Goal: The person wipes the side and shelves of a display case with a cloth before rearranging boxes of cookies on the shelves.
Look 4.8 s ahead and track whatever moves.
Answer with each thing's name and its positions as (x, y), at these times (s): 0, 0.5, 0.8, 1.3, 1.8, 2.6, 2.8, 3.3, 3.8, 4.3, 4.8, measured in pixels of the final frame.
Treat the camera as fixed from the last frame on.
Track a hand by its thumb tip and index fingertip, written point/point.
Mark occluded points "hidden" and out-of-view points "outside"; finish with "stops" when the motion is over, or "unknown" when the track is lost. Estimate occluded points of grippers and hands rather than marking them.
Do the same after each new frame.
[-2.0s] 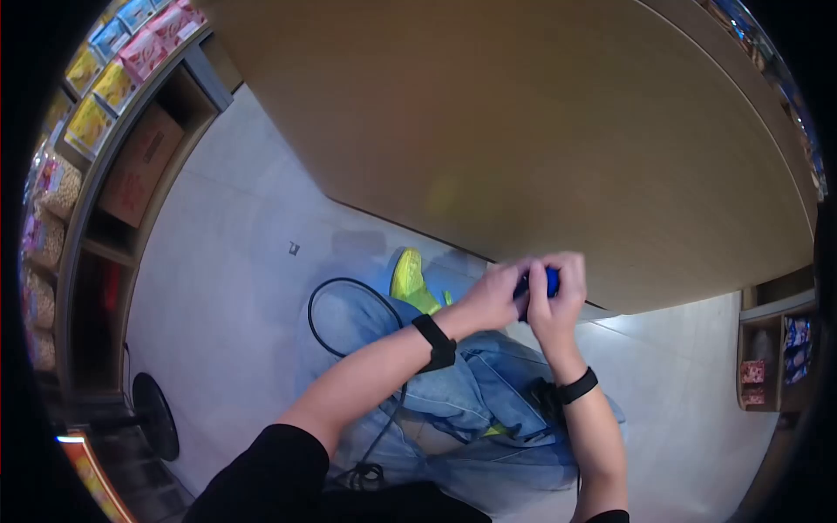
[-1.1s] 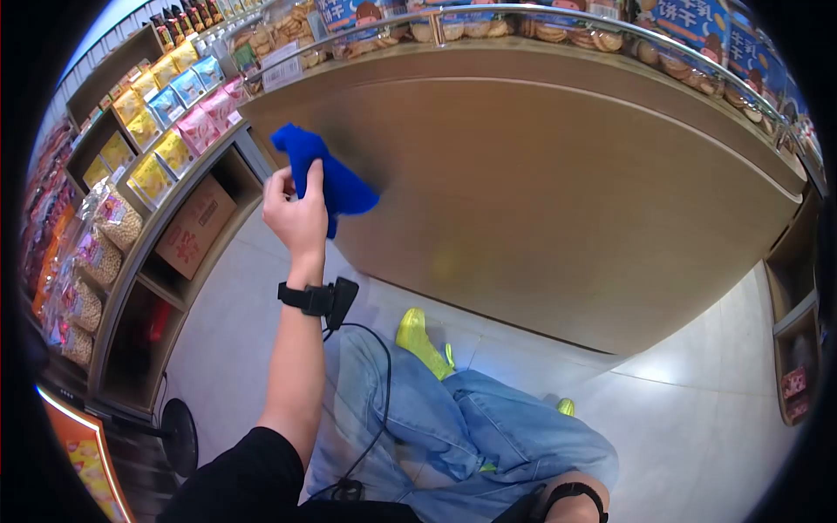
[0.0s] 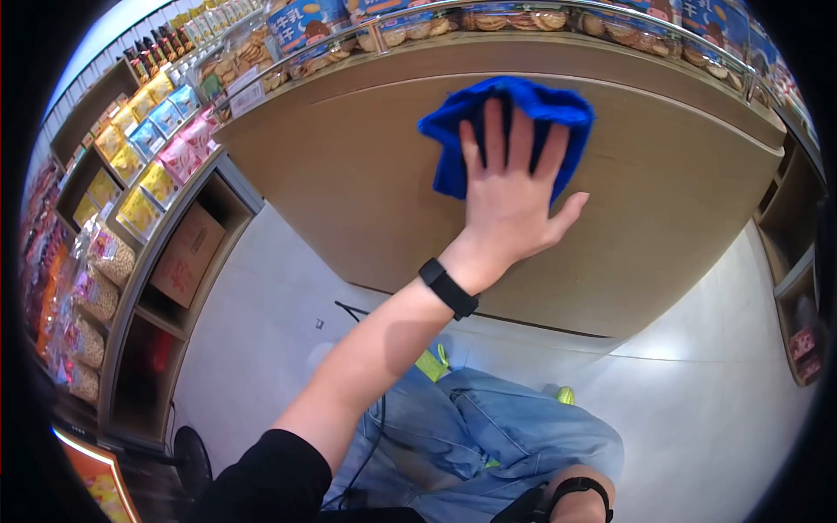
blue cleaning cloth: (506, 131) (370, 202) (383, 244) (412, 250) (367, 238) (400, 239) (375, 239) (464, 263) (531, 293) (428, 206) (398, 238)
left hand: (574, 199)/(555, 120) (434, 227)/(370, 188) (438, 257)/(374, 228) (457, 285)/(423, 235) (416, 246)/(347, 217) (443, 275)/(394, 222) (419, 252)/(356, 215) (483, 323)/(494, 267) (532, 337)/(559, 300) (467, 241)/(430, 189) (435, 256)/(387, 219)

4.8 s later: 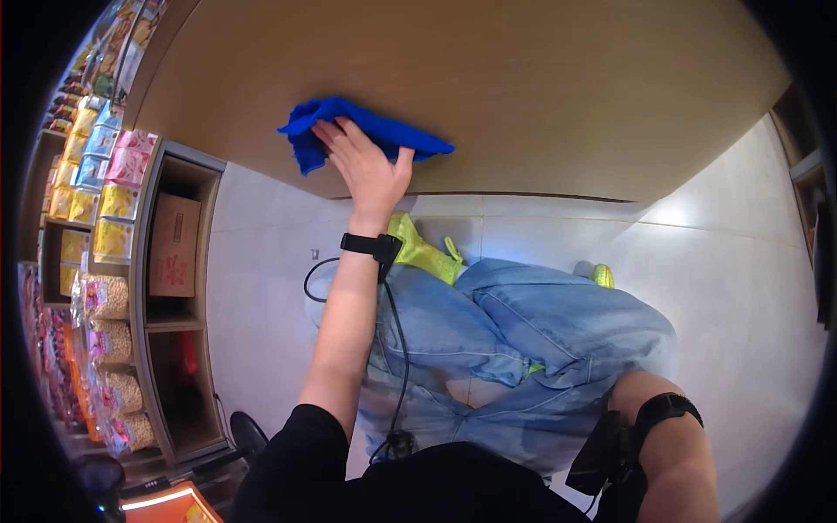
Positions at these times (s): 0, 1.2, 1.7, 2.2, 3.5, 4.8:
blue cleaning cloth: (357, 131) (320, 140) (318, 140) (345, 133) (355, 139) (366, 165)
left hand: (410, 139)/(335, 113) (332, 127)/(279, 129) (334, 128)/(283, 125) (379, 135)/(308, 118) (386, 136)/(314, 126) (343, 152)/(337, 153)

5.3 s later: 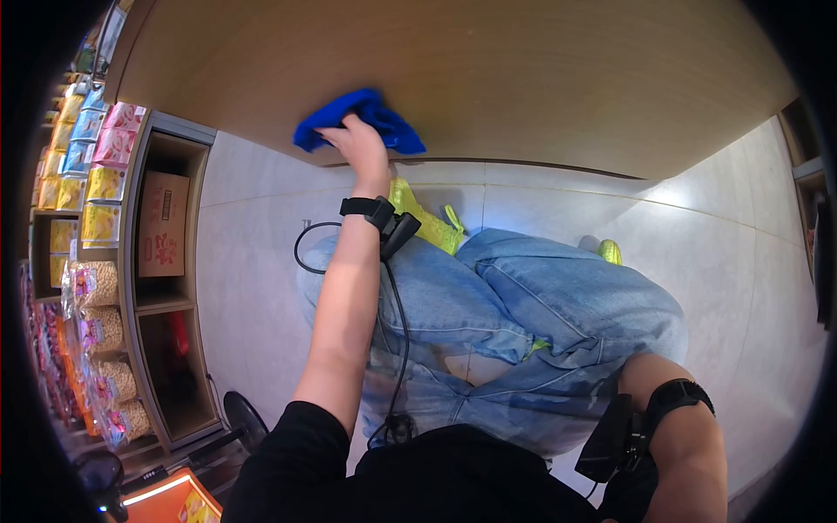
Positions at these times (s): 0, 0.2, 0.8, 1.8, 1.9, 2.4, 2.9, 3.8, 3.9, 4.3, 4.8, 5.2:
blue cleaning cloth: (358, 120) (375, 134) (414, 99) (377, 89) (353, 100) (431, 134) (471, 131) (340, 100) (305, 101) (363, 102) (389, 113) (462, 192)
left hand: (341, 103)/(322, 108) (339, 118)/(359, 122) (472, 135)/(440, 82) (420, 105)/(346, 73) (383, 97)/(307, 92) (400, 113)/(428, 120) (418, 104)/(453, 109) (327, 103)/(327, 84) (323, 105)/(321, 90) (371, 100)/(355, 85) (412, 101)/(350, 71) (460, 149)/(426, 102)

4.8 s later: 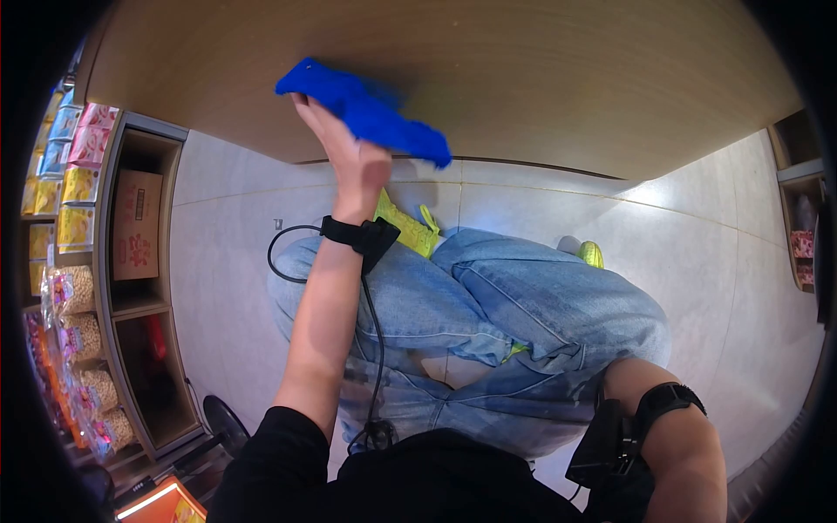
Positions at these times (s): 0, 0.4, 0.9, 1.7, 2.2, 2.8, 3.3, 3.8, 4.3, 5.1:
blue cleaning cloth: (364, 111) (441, 200) (369, 194) (389, 197) (374, 186) (419, 192) (724, 141) (715, 133) (646, 172) (759, 170)
left hand: (389, 99)/(322, 66) (440, 155)/(404, 101) (401, 176)/(432, 129) (431, 187)/(441, 150) (383, 171)/(405, 135) (340, 193)/(390, 165) (376, 122)/(465, 125) (405, 127)/(484, 143) (405, 133)/(487, 150) (407, 129)/(492, 154)
right hand: outside outside (433, 206)/(443, 181) (469, 158)/(474, 152) (551, 140)/(551, 141) (470, 171)/(493, 178) (791, 151)/(771, 121) (680, 102)/(683, 91) (621, 174)/(617, 164) (739, 141)/(739, 140)

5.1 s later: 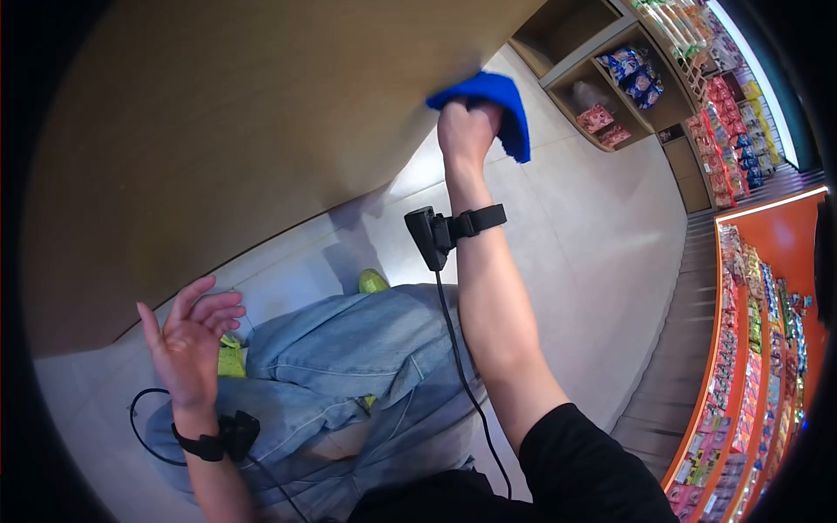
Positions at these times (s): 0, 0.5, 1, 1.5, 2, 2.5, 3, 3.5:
blue cleaning cloth: (490, 102) (316, 129) (491, 105) (503, 58) (301, 131) (456, 68) (430, 92) (413, 107)
left hand: (140, 299)/(212, 275) (146, 298)/(214, 297) (148, 298)/(218, 300) (154, 294)/(220, 296) (155, 295)/(217, 297) (160, 293)/(216, 294) (164, 292)/(218, 294) (180, 294)/(224, 289)
right hand: (455, 90)/(456, 89) (268, 181)/(261, 136) (467, 90)/(452, 89) (409, 72)/(434, 57) (285, 169)/(274, 129) (408, 92)/(413, 80) (366, 104)/(370, 89) (363, 120)/(362, 104)

